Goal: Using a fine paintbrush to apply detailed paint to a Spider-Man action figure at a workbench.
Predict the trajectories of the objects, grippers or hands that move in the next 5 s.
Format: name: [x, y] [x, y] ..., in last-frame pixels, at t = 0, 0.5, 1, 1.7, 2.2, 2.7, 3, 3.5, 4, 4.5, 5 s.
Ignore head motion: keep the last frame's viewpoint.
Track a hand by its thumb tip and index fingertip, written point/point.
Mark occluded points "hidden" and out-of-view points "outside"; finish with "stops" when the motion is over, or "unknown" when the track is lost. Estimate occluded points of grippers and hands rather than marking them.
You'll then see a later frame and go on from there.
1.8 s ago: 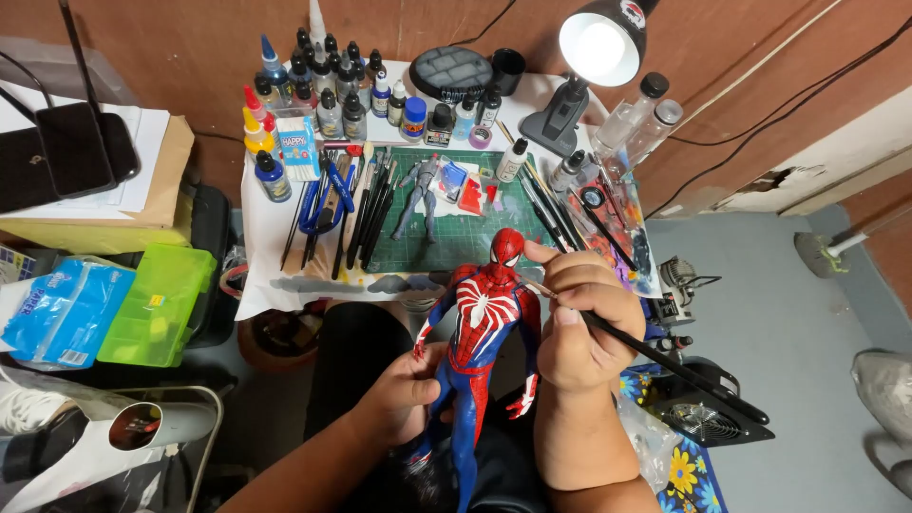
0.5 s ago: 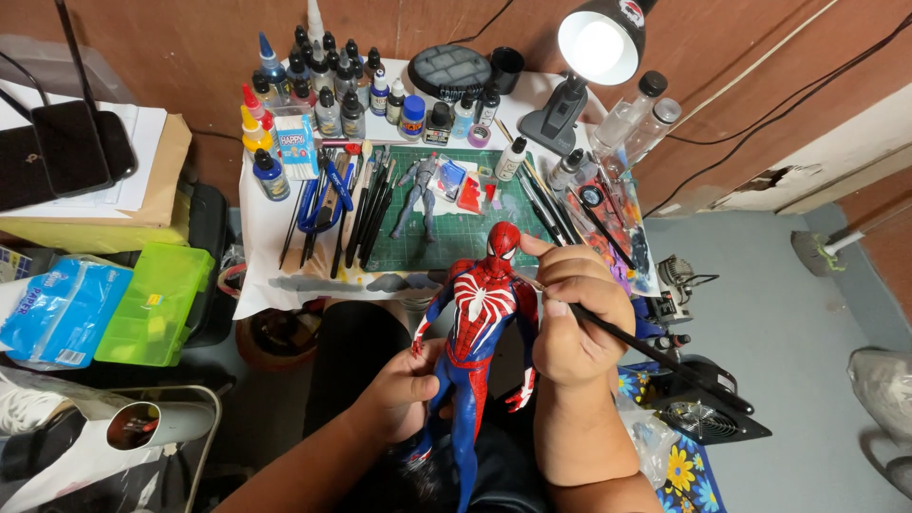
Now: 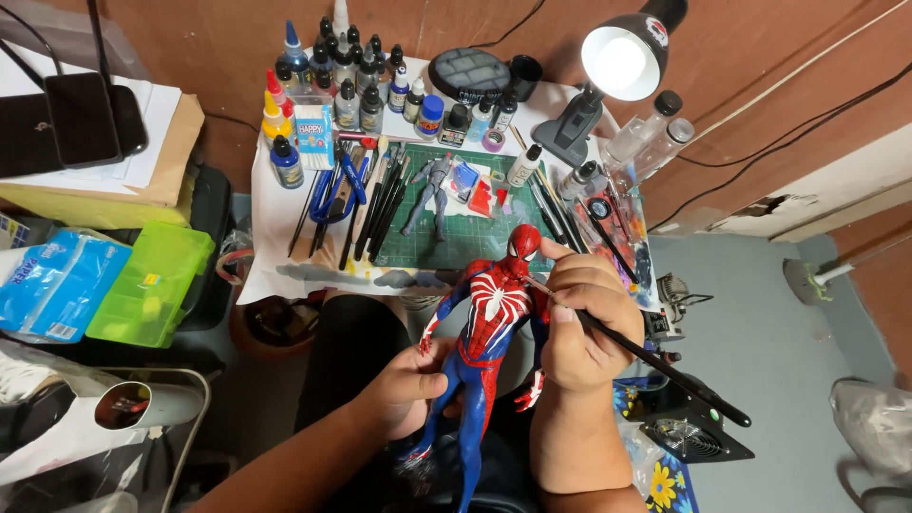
fine black-handled paintbrush: [638, 351] [643, 351] [659, 356] [644, 356] [646, 358] [658, 359] [668, 349] [668, 346] [665, 343] [665, 343] [674, 337]
right hand: [560, 306]/[558, 301] [566, 306]/[562, 304] [581, 315]/[579, 309] [571, 307]/[568, 301] [572, 311]/[570, 303] [581, 314]/[581, 308] [603, 313]/[607, 305] [594, 310]/[592, 305] [588, 307]/[586, 300] [588, 306]/[583, 300] [604, 306]/[603, 300]

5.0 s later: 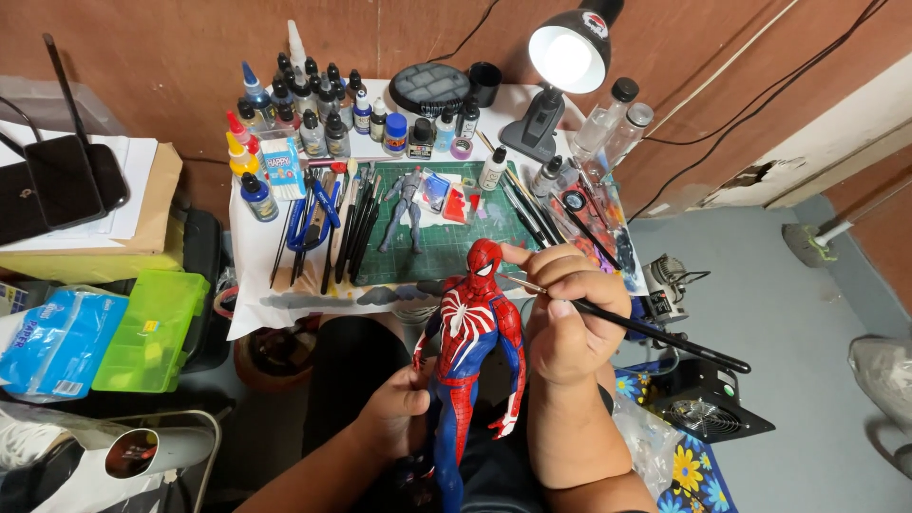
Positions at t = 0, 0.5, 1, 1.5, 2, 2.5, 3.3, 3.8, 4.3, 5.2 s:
red and blue Spider-Man figure: [460, 365] [461, 358] [462, 354] [463, 356] [469, 355] [470, 356] [472, 357] [471, 358] [469, 359] [432, 328]
fine black-handled paintbrush: [627, 323] [646, 315] [648, 321] [646, 325] [639, 326] [639, 326] [641, 324] [643, 324] [645, 329] [639, 255]
left hand: [428, 399]/[461, 375] [430, 393]/[460, 357] [435, 394]/[456, 341] [438, 394]/[455, 346] [445, 403]/[458, 367] [450, 402]/[463, 367] [449, 403]/[460, 360] [452, 401]/[465, 366] [450, 395]/[460, 355] [416, 378]/[425, 337]
right hand: [558, 302]/[556, 296] [580, 300]/[581, 290] [583, 303]/[584, 295] [574, 311]/[575, 302] [568, 304]/[566, 298] [570, 305]/[570, 296] [569, 305]/[570, 296] [578, 306]/[577, 297] [571, 308]/[571, 300] [592, 243]/[592, 237]

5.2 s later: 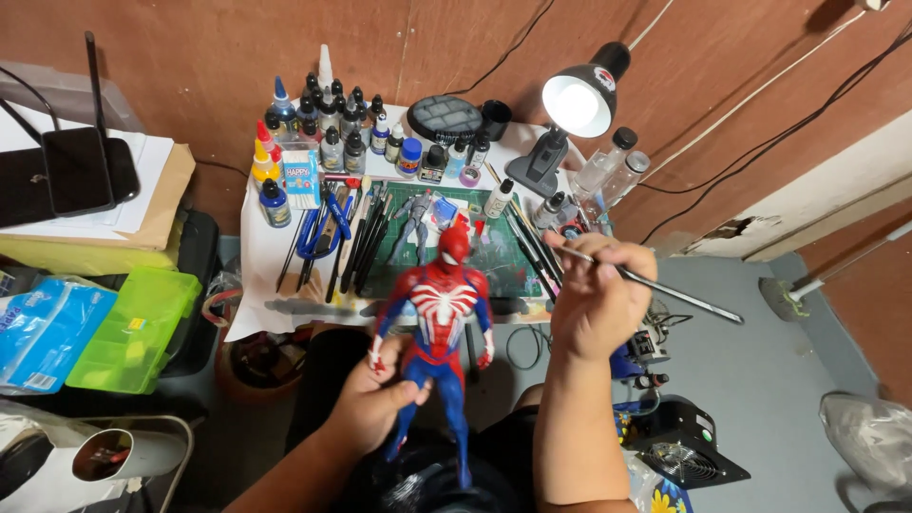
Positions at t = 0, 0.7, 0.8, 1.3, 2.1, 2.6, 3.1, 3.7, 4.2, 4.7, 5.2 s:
red and blue Spider-Man figure: [437, 339] [385, 311] [384, 309] [382, 304] [439, 323] [466, 335] [488, 347] [502, 360] [500, 353] stops
fine black-handled paintbrush: [644, 282] [503, 207] [500, 209] [499, 211] [627, 344] [649, 385] [626, 444] outside [661, 490] [656, 499] [655, 494]
left hand: [419, 387]/[429, 348] [371, 354]/[377, 327] [370, 353]/[377, 327] [367, 346]/[383, 317] [421, 364]/[430, 326] [450, 376]/[456, 330] [482, 378]/[472, 339] [477, 373]/[480, 342] [463, 364]/[469, 338] [463, 362]/[461, 340] [452, 364]/[462, 335]
right hand: [602, 268]/[602, 262] [482, 216]/[482, 212] [479, 217]/[480, 213] [481, 220]/[481, 217] [570, 322]/[585, 314] [593, 370]/[602, 360] [573, 429]/[573, 416] [587, 483]/[585, 470] [602, 458]/[598, 450] [595, 462]/[590, 454] [582, 457]/[580, 448]

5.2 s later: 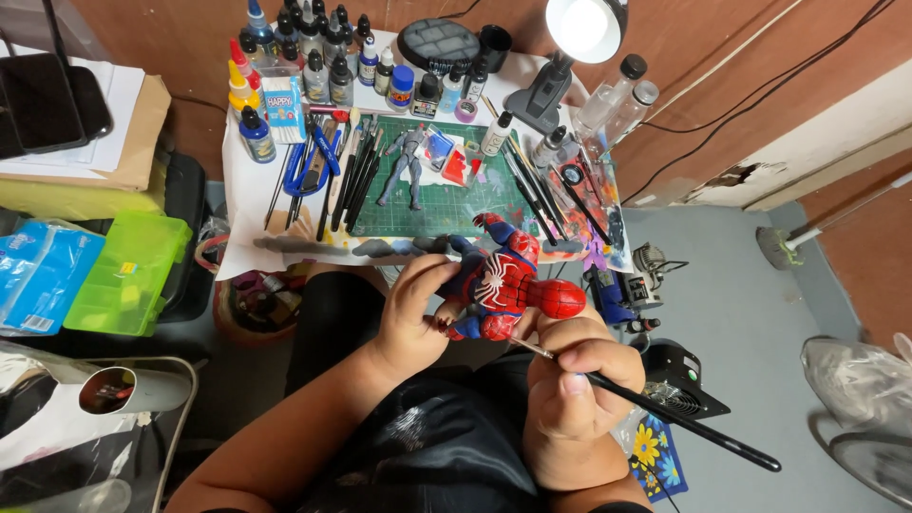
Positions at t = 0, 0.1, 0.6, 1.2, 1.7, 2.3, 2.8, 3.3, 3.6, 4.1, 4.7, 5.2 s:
red and blue Spider-Man figure: [493, 284] [493, 284] [490, 283] [379, 265] [371, 261] [388, 249] [455, 257] [454, 270] [451, 273] [459, 270] [460, 262] [458, 259]
fine black-handled paintbrush: [643, 403] [642, 402] [639, 397] [579, 173] [500, 135] [560, 163] [641, 385] [630, 408] [631, 418] [641, 408] [638, 398] [640, 391]
left hand: [445, 296]/[455, 265] [444, 298]/[456, 266] [442, 296]/[453, 266] [383, 272]/[369, 258] [342, 276]/[337, 251] [383, 263]/[358, 241] [428, 285]/[420, 241] [431, 276]/[419, 241] [424, 266]/[410, 242] [411, 258]/[409, 241] [421, 263]/[413, 239] [425, 261]/[414, 241]
right hand: [572, 371]/[570, 363] [576, 372]/[574, 363] [579, 365]/[572, 358] [540, 161]/[530, 167] [477, 148]/[479, 145] [544, 156]/[550, 156] [576, 376]/[568, 358] [556, 376]/[554, 365] [551, 384]/[549, 373] [563, 382]/[558, 368] [559, 368]/[558, 355] [561, 362]/[558, 351]

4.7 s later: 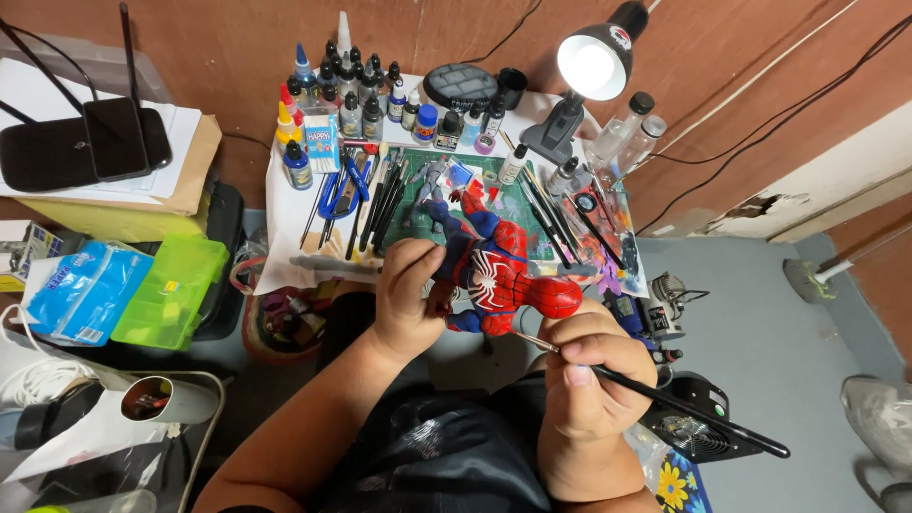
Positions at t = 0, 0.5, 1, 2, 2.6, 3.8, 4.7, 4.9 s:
red and blue Spider-Man figure: [482, 275] [480, 273] [480, 271] [481, 272] [483, 249] [488, 242] stops
fine black-handled paintbrush: [648, 393] [650, 388] [644, 390] [647, 386] [658, 342] [653, 337] stops
left hand: [446, 276]/[440, 252] [450, 275]/[441, 254] [452, 277]/[440, 254] [451, 279]/[441, 255] [469, 277]/[453, 243] [472, 269]/[452, 237] stops
right hand: [574, 365]/[573, 355] [575, 360]/[573, 351] [571, 362]/[571, 352] [573, 355]/[573, 348] [578, 310]/[574, 303] [569, 299]/[562, 297] [565, 297]/[559, 291] [560, 296]/[554, 293]

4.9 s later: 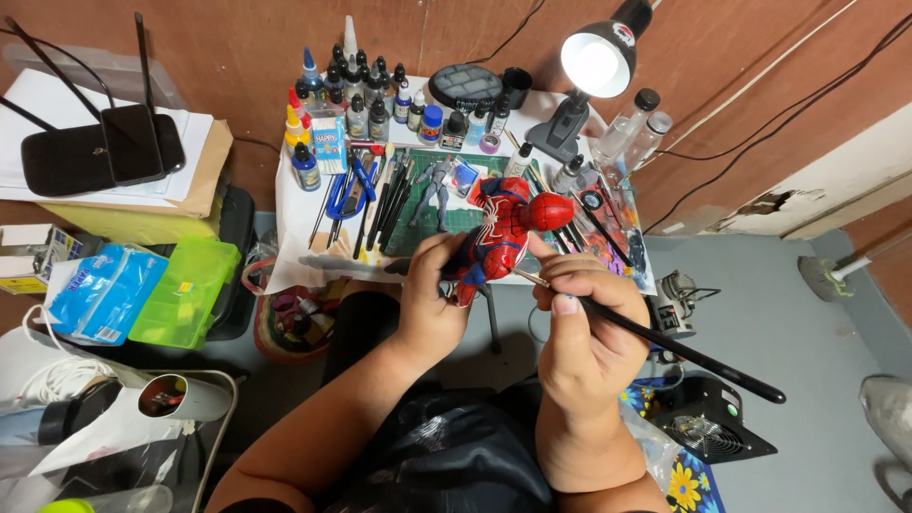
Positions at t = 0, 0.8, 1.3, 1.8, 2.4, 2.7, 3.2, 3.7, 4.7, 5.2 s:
left hand: [472, 266]/[457, 236] [474, 267]/[457, 236] [485, 275]/[459, 239] [494, 284]/[461, 249] [493, 283]/[463, 249] [495, 284]/[465, 252] [493, 282]/[464, 249] stops

